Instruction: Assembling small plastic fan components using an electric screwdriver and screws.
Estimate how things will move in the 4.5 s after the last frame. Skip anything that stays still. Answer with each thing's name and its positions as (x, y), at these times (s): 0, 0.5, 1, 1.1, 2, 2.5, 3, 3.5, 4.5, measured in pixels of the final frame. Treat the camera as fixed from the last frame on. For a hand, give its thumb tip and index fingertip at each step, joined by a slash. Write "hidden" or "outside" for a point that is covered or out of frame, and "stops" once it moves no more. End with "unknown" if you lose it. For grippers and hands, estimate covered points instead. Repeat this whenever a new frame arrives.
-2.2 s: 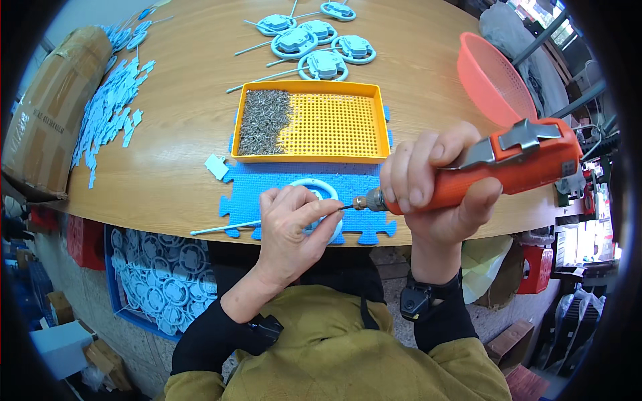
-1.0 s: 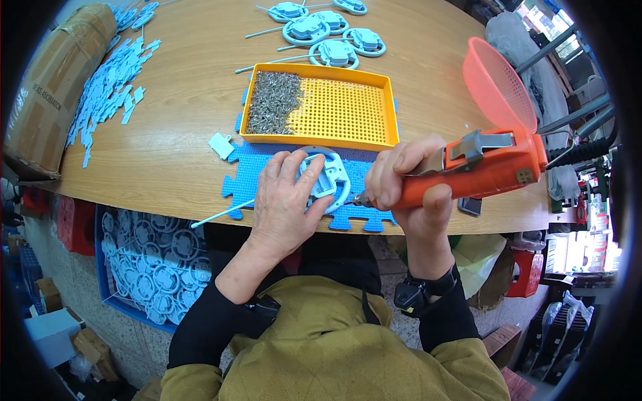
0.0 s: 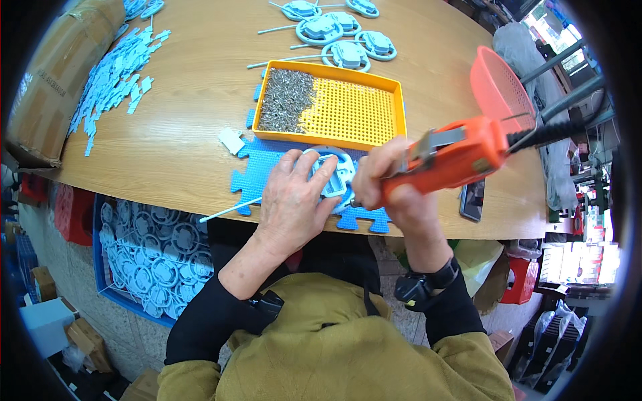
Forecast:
orange electric screwdriver: (441, 162) (483, 137) (485, 135) (485, 135) (489, 162) (475, 156) (467, 143) (501, 163) (483, 145)
blue plastic wheel with rod: (329, 178) (340, 184) (340, 184) (340, 184) (349, 186) (345, 188) (348, 187) (165, 272) hidden
small blue plastic cover: (231, 140) (231, 140) (228, 136) (237, 141) (340, 188) (338, 190) (344, 192) (169, 269) hidden
left hand: (332, 200)/(336, 159) (290, 183)/(283, 132) (237, 149)/(225, 128) (240, 152)/(231, 129) (334, 220)/(356, 199) (332, 215)/(351, 202) (341, 213)/(349, 177) (185, 276)/(153, 249) (178, 262)/(161, 274)
right hand: (400, 200)/(381, 173) (493, 145)/(448, 121) (493, 143)/(450, 119) (494, 145)/(450, 121) (484, 184)/(438, 143) (455, 178)/(414, 147) (420, 164)/(403, 147) (520, 158)/(490, 137) (492, 128)/(472, 122)

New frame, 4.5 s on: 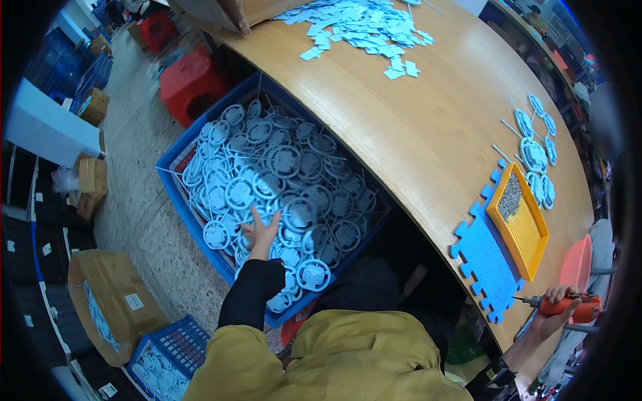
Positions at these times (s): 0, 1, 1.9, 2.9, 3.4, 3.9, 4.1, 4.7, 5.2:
orange electric screwdriver: (567, 306) (581, 309) (583, 302) hidden hidden (579, 290) (577, 276) (583, 254) (581, 253)
blue plastic wheel with rod: (536, 104) (536, 104) (536, 104) (520, 132) (478, 163) (478, 180) (458, 174) (468, 203) (493, 271)
blue plastic wheel with rod: (550, 124) (550, 124) (550, 124) (527, 128) (488, 142) (487, 150) stops
blue plastic wheel with rod: (531, 153) (531, 153) (501, 112) (472, 107) stops
blue plastic wheel with rod: (547, 191) (547, 191) (520, 145) (446, 137) stops
left hand: (277, 215)/(247, 209) (460, 232)/(466, 218) (527, 153)/(527, 130) (528, 116)/(525, 112) (436, 159)/(428, 157) (469, 200)/(475, 165) (457, 193)/(465, 160) (478, 226)/(488, 189) (480, 290)/(499, 257)
right hand: (576, 300)/(569, 292) (581, 308)/(575, 296) (579, 305)/(576, 290) (592, 275)/(581, 263) (590, 298)/(577, 291) (579, 280)/(576, 272) (575, 265)/(574, 257) (580, 237)/(577, 234) (581, 236)/(575, 236)

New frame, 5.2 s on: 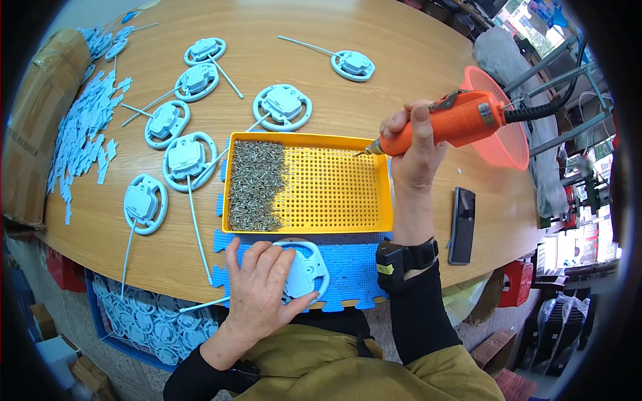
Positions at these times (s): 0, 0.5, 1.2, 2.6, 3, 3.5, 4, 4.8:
orange electric screwdriver: (444, 124) (444, 123) (454, 243) (488, 198) (454, 125) (475, 139) (498, 158) (503, 231)
blue plastic wheel with rod: (189, 159) (189, 159) (189, 159) (189, 159) (181, 158) (286, 284) (275, 276) (281, 279)
left hand: (309, 294)/(290, 255) (307, 297)/(284, 254) (310, 286)/(290, 249) (189, 193)/(166, 160) (183, 164)/(163, 149) (273, 308)/(281, 268) (334, 269)/(331, 246) (376, 308)/(368, 303)
right hand: (419, 105)/(414, 108) (420, 103)/(413, 111) (478, 258)/(410, 212) (497, 198)/(454, 170) (435, 105)/(423, 106) unknown

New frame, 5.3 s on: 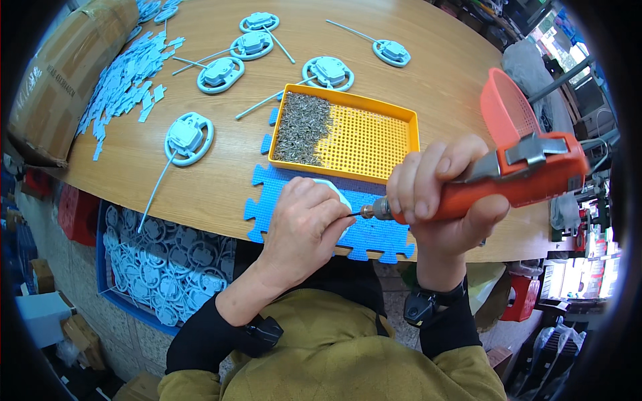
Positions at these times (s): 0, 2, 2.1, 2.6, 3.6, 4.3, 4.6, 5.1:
orange electric screwdriver: (487, 180) (434, 151) (431, 149) (467, 96) (454, 84) (467, 179) (454, 173) (438, 157)
blue plastic wheel with rod: (189, 137) (189, 137) (189, 137) (189, 137) (319, 215) (330, 216) (330, 215) (326, 209)
left hand: (346, 219)/(341, 214) (335, 233)/(319, 191) (336, 229)/(321, 186) (199, 188)/(172, 144) (315, 243)/(313, 198) (336, 224)/(334, 214) (336, 239)/(330, 195) (330, 235)/(324, 189)
right hand: (525, 210)/(454, 164) (393, 174)/(370, 151) (372, 177)/(363, 153) (458, 85)/(440, 83) (449, 70)/(430, 72) (498, 209)/(416, 162) (433, 195)/(401, 156) (397, 186)/(374, 162)

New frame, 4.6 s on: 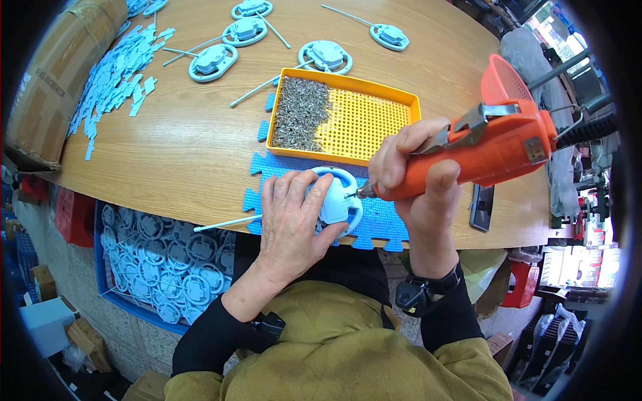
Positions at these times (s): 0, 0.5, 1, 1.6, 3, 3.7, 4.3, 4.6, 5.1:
orange electric screwdriver: (466, 153) (450, 137) (467, 75) (449, 61) (443, 140) (427, 137) (466, 205) (446, 226) (470, 269)
blue plastic wheel with rod: (213, 62) (213, 62) (213, 62) (218, 83) (322, 195) stops
left hand: (339, 226)/(331, 180) (332, 222)/(325, 174) (195, 116)/(193, 73) (214, 100)/(214, 69) (337, 220)/(315, 175) unknown
right hand: (448, 176)/(409, 137) (409, 167)/(380, 143) (454, 67)/(435, 61) (437, 48)/(424, 52) (434, 163)/(392, 126) (403, 163)/(380, 130) (539, 228)/(468, 161) (513, 237)/(486, 189) (520, 317)/(488, 250)

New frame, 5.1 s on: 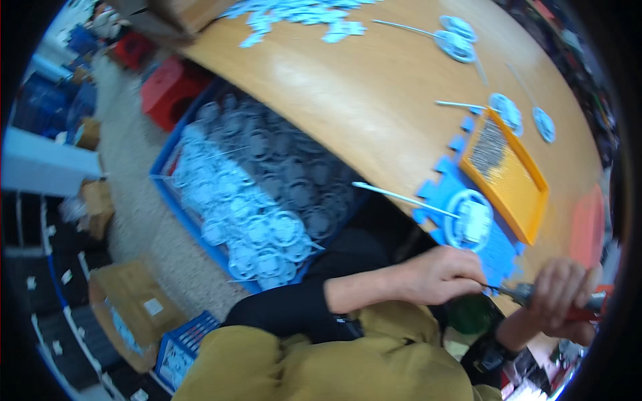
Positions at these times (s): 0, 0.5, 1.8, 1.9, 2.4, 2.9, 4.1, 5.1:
orange electric screwdriver: (567, 303) (573, 246) (591, 235) (594, 232) (591, 194) (589, 192) (578, 248) (591, 214)
blue plastic wheel with rod: (458, 28) (458, 28) (458, 28) (458, 28) (449, 45) (435, 69) (477, 225) hidden
left hand: (474, 291)/(484, 281) (466, 246)/(481, 204) (439, 122)/(443, 70) (462, 80)/(458, 41) (446, 56)/(458, 39) (416, 77)/(441, 62) (448, 242)/(476, 235) (381, 186)/(412, 124)
right hand: (576, 335)/(577, 295) (579, 271)/(556, 220) (597, 255)/(581, 220) (598, 251)/(582, 217) (591, 200)/(578, 178) (586, 184)/(575, 175) (579, 263)/(558, 223) (596, 211)/(582, 195)

